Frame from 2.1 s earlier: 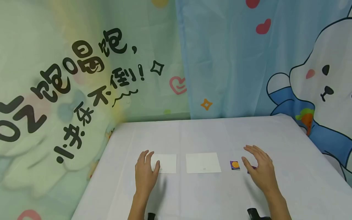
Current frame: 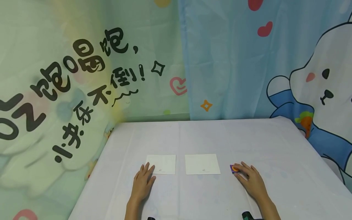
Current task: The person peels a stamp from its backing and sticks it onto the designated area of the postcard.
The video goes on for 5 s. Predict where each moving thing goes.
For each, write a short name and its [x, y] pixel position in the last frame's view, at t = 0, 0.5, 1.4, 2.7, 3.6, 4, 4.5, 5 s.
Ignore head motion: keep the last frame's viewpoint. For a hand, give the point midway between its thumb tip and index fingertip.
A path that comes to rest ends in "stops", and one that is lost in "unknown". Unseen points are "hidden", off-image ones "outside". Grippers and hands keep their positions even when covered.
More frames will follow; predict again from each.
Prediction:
purple stamp with orange circle: [235, 169] [234, 169] [232, 170] [204, 176] [200, 176] stops
left hand: [163, 169] [163, 169] [162, 169] [195, 165] [203, 180] stops
right hand: [239, 167] [238, 168] [240, 167] [211, 169] [207, 169] [209, 169] [210, 170] [207, 171]

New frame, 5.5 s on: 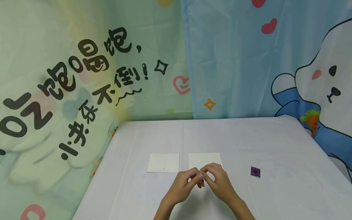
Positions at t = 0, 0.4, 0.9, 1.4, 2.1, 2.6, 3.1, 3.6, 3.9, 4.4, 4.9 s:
white stamp backing paper: hidden hidden hidden hidden hidden hidden hidden [199, 173] [201, 171] [208, 169] [222, 176]
right hand: [206, 171] [206, 171] [204, 169] [205, 170] [206, 171] [207, 172] [207, 172] [209, 169] [211, 168] [220, 167] [233, 172]

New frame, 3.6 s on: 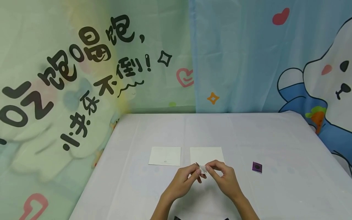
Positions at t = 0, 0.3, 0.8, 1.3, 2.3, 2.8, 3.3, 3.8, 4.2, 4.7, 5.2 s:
white stamp backing paper: [203, 169] [205, 166] [212, 165] [225, 171] [241, 176] stops
right hand: [212, 164] [214, 164] [223, 162] [235, 168] [251, 174] [252, 174] [253, 174] [246, 169] [227, 162] [214, 163] [212, 167]

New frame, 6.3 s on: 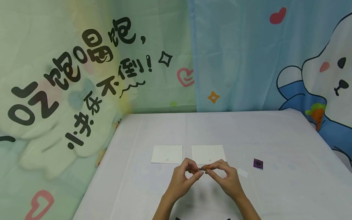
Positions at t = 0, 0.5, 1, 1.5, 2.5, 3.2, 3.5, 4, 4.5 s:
purple stamp with orange circle: [203, 169] [201, 170] [198, 169] [184, 151] [179, 149] stops
left hand: [206, 168] [203, 163] [200, 163] [187, 147] [182, 145] stops
right hand: [213, 168] [211, 171] [206, 170] [193, 154] [188, 150] stops

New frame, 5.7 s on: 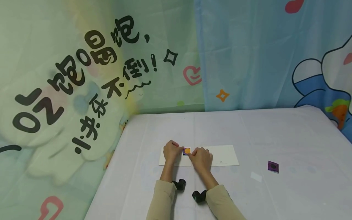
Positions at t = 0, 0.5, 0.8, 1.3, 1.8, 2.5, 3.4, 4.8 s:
left hand: [187, 146] [184, 143] [177, 143] [175, 148] [178, 150] unknown
right hand: [197, 153] [198, 153] [198, 150] [189, 157] [188, 158] [189, 150] [187, 151] [281, 164]

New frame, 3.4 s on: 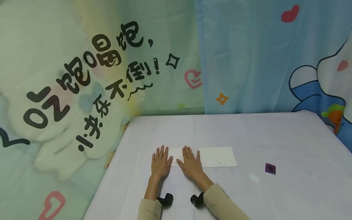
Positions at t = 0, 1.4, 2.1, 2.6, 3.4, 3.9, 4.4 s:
purple stamp with dark circle: [270, 168] [270, 168] [271, 170] [271, 171] [268, 172] [251, 164] [234, 165]
left hand: [177, 150] [220, 158] unknown
right hand: [187, 152] [278, 166] [275, 170] [275, 171] [276, 169] [259, 159] [243, 161]

